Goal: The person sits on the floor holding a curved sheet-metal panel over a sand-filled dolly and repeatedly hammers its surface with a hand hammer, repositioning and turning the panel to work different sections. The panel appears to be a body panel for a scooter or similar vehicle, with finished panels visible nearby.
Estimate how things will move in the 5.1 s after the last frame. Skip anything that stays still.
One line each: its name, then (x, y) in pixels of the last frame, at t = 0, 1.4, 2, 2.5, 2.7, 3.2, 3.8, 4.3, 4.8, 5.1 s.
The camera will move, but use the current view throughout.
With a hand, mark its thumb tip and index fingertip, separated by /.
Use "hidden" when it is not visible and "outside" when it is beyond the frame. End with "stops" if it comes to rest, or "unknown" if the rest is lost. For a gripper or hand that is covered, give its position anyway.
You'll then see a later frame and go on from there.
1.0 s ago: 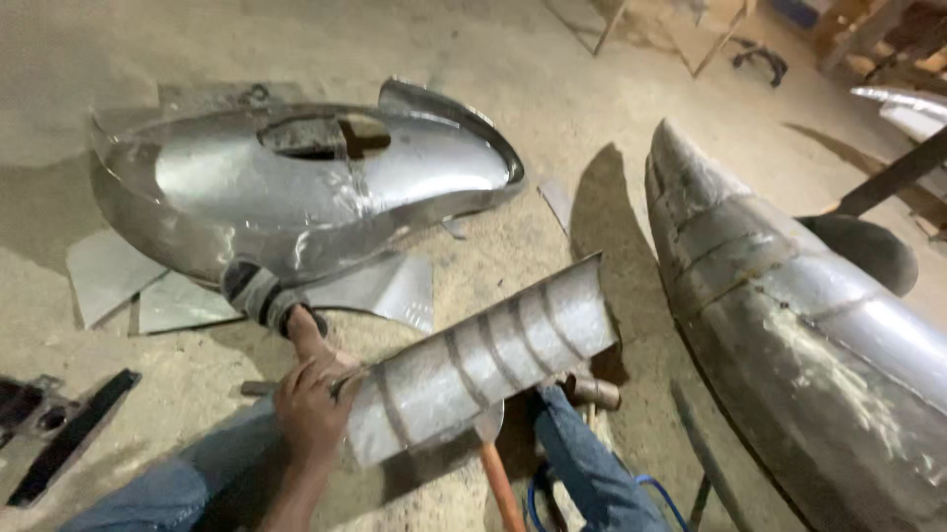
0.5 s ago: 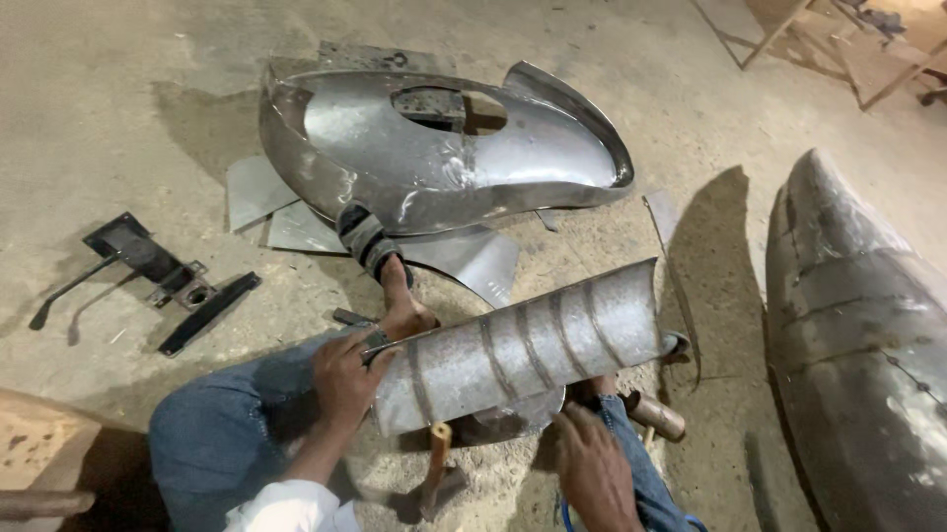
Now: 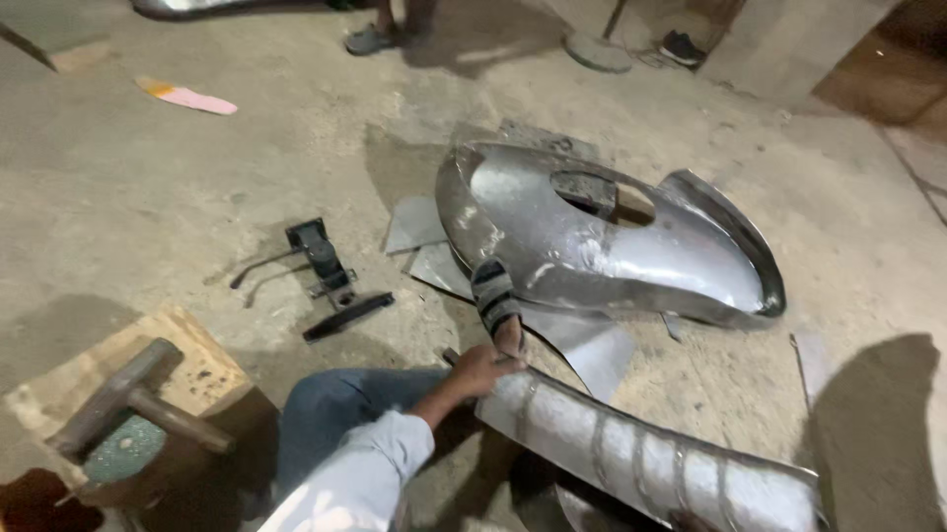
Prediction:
curved sheet-metal panel with weld seams: (644, 461) (663, 514) (660, 495) (664, 496) (666, 496) (670, 503) (663, 500) (657, 515) (633, 499) (634, 502)
left hand: (526, 366)/(496, 364) outside/(675, 525) outside outside/(670, 489) outside (644, 514)/(645, 436) outside (608, 465)/(599, 388) (582, 454)/(567, 386) (565, 397)/(529, 350)

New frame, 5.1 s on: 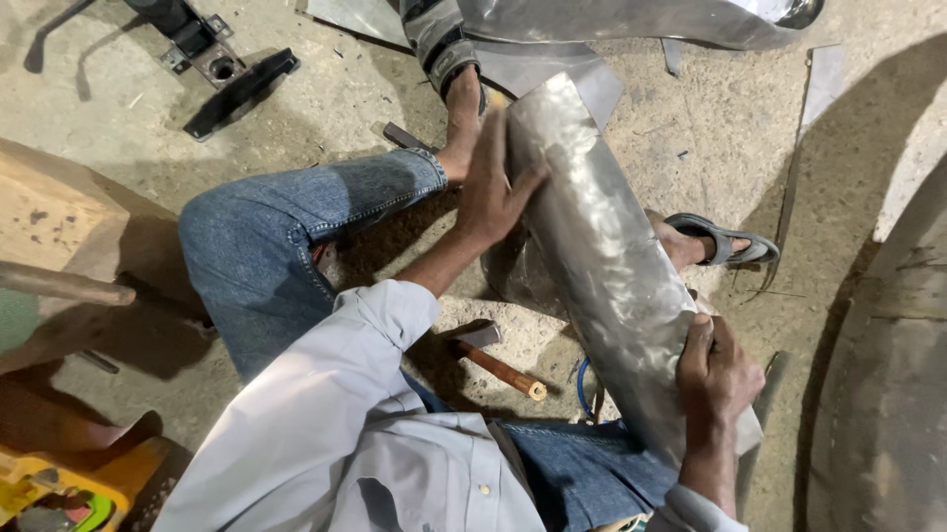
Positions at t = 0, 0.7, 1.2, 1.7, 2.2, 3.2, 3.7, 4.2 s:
curved sheet-metal panel with weld seams: (621, 278) (654, 215) (472, 269) (492, 309) (429, 137) (398, 221) (414, 246) (419, 240)
hammer with orange wooden handle: (496, 365) (496, 365) (496, 365) (496, 365) (496, 365) (599, 435) (603, 371) (597, 375)
left hand: (544, 166)/(490, 100) (479, 88)/(506, 100) (536, 252)/(568, 281) (495, 225)/(502, 223) (457, 210)/(421, 180) (423, 282)/(377, 258) (435, 331)/(433, 338) (412, 291)/(445, 276)
right hand: (703, 316)/(696, 326) (764, 326)/(744, 336) (766, 388)/(775, 364) (733, 290)/(758, 272) (574, 427)/(577, 432) (605, 492)/(609, 478) (588, 394)/(583, 394) (594, 413)/(578, 414)

